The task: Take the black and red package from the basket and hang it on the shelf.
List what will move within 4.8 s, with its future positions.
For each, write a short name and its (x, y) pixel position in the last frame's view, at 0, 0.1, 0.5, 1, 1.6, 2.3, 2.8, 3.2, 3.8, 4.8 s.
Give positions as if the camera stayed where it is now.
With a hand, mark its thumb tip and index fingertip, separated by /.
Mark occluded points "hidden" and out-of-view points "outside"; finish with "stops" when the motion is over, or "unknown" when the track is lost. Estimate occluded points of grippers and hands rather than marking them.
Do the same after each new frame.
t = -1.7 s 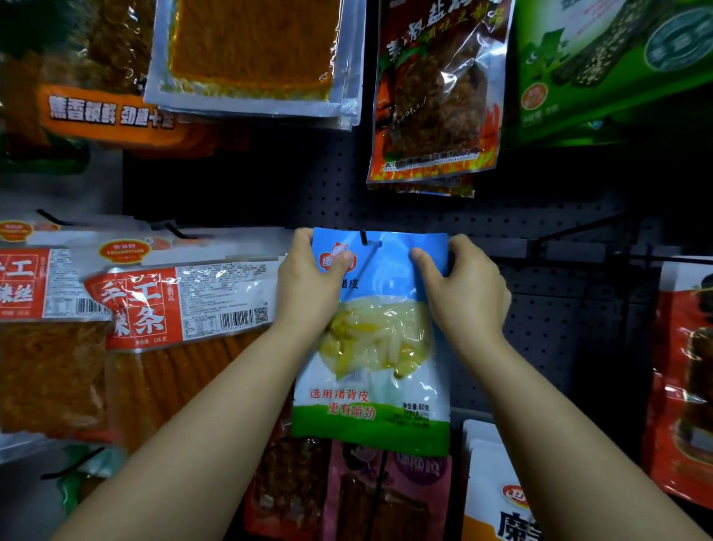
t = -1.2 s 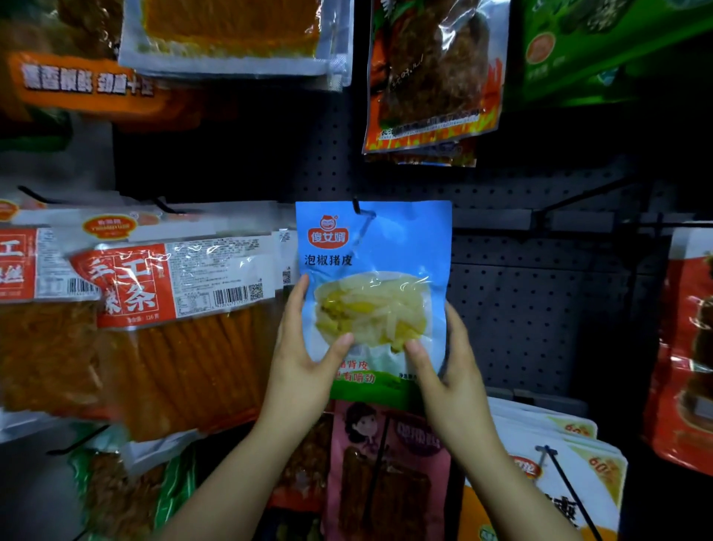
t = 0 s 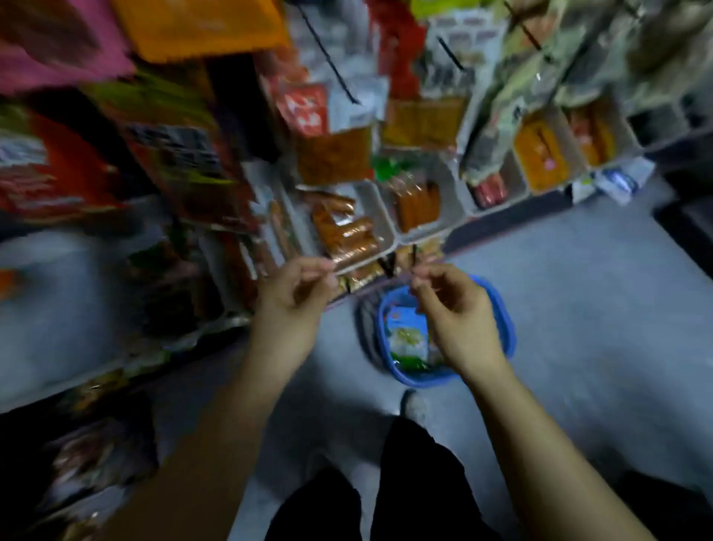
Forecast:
blue-green snack package: (408, 338) (408, 338) (408, 338) (411, 341) (420, 343) (414, 320) (233, 266) hidden hidden hidden
black and red snack package: hidden (449, 319) (449, 319) (446, 324) (451, 327) (453, 304) (392, 213) hidden hidden hidden
left hand: (332, 280)/(337, 272) (379, 315)/(385, 308) (419, 338)/(416, 333) (409, 334)/(393, 318) (408, 326)/(403, 328) (401, 302)/(397, 306) (143, 225)/(147, 228) unknown
right hand: (413, 282)/(411, 281) (454, 316)/(455, 316) (447, 343)/(447, 343) (443, 333)/(448, 331) (443, 332)/(451, 324) (452, 296)/(452, 305) (384, 194)/(390, 230) unknown

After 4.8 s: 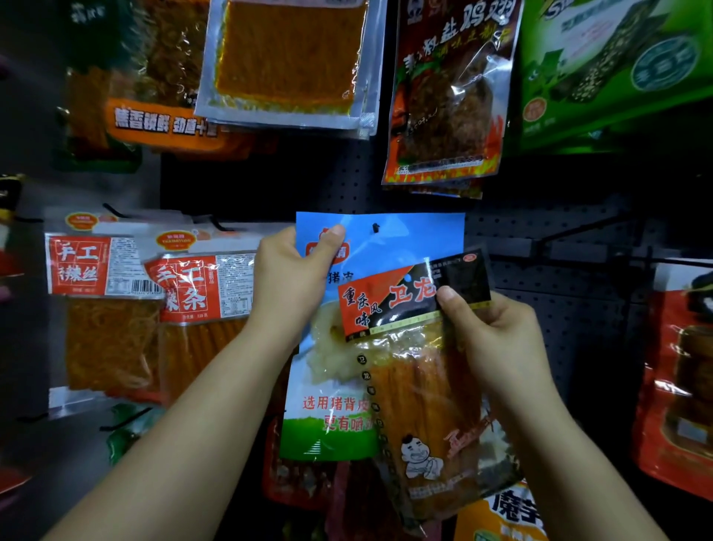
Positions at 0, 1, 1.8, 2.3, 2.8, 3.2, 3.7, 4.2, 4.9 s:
blue-green snack package: (356, 337) (382, 317) (374, 324) stops
black and red snack package: (429, 385) (415, 418) (563, 399) (585, 314) (584, 317) (584, 324) (570, 341) (534, 321) (507, 310)
left hand: (338, 225)/(337, 246) (345, 301)/(335, 295) (584, 282)/(575, 280) (621, 164)/(625, 192) (633, 159)/(638, 186) (623, 167)/(633, 189) (585, 204)/(588, 221) (534, 265)/(524, 285) (501, 306)/(490, 311)
right hand: (443, 286)/(449, 323) (434, 337)/(451, 378) (670, 312)/(666, 315) outside outside outside (703, 221)/outside (617, 297)/(601, 316) (557, 331)/(557, 340)

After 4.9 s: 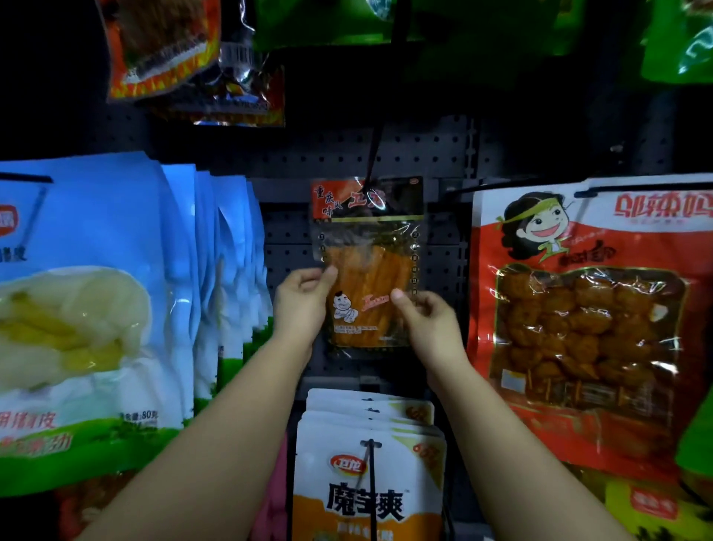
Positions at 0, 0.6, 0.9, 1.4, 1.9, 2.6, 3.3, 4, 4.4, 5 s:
black and red snack package: (368, 268) (379, 277) stops
left hand: (333, 266)/(327, 273) (318, 395)/(313, 386) outside unknown
right hand: (394, 287)/(398, 298) (405, 395)/(432, 364) outside unknown

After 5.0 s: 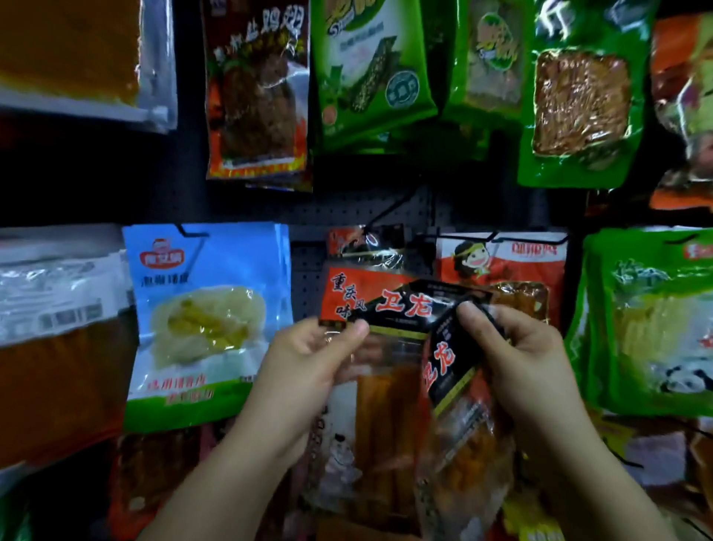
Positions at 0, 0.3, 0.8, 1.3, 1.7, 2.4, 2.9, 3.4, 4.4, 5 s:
black and red snack package: (377, 402) (388, 307) (380, 277) (374, 289) (379, 289) (363, 276) (375, 266) hidden hidden hidden
black and red snack package: (466, 429) (446, 355) (438, 322) (435, 337) (397, 368) (379, 356) (386, 362) (379, 339) (384, 303) (381, 328)
left hand: (367, 322)/(379, 328) (390, 199)/(402, 205) (380, 162)/(387, 181) (375, 183)/(378, 193) (366, 224)/(367, 226) (351, 242)/(342, 245) (367, 256)/(357, 257) (387, 209)/(388, 203) (389, 161)/(386, 159) (377, 192)/(378, 194)
right hand: (467, 310)/(446, 320) (468, 225)/(455, 252) (459, 183)/(452, 220) (452, 197)/(474, 245) (424, 260)/(420, 277) (398, 261)/(396, 274) (421, 263)/(417, 275) (459, 206)/(449, 231) (447, 162)/(460, 192) (433, 191)/(439, 202)

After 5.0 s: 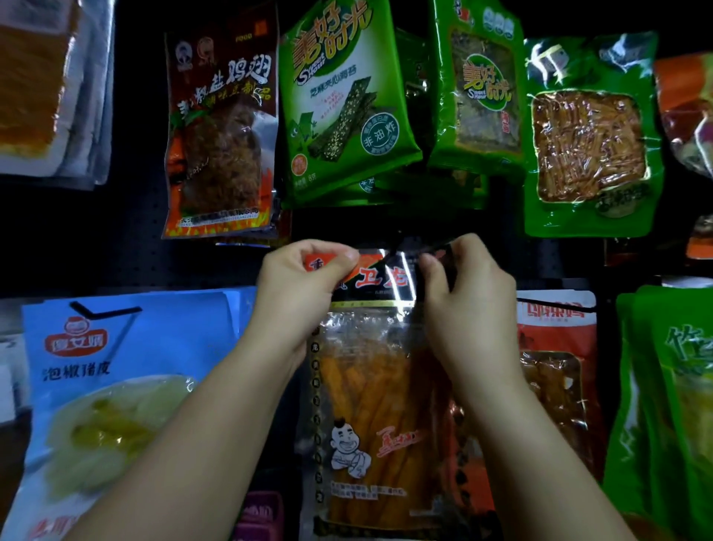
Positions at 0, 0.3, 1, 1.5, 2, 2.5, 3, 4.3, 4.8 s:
black and red snack package: (379, 396) (371, 369) (347, 364) stops
left hand: (357, 248)/(357, 251) (344, 282)/(330, 281) (328, 322)/(316, 326) (318, 432)/(296, 421) outside unknown
right hand: (426, 246)/(434, 260) (409, 301)/(409, 325) (382, 335)/(389, 351) (385, 424)/(398, 421) outside unknown

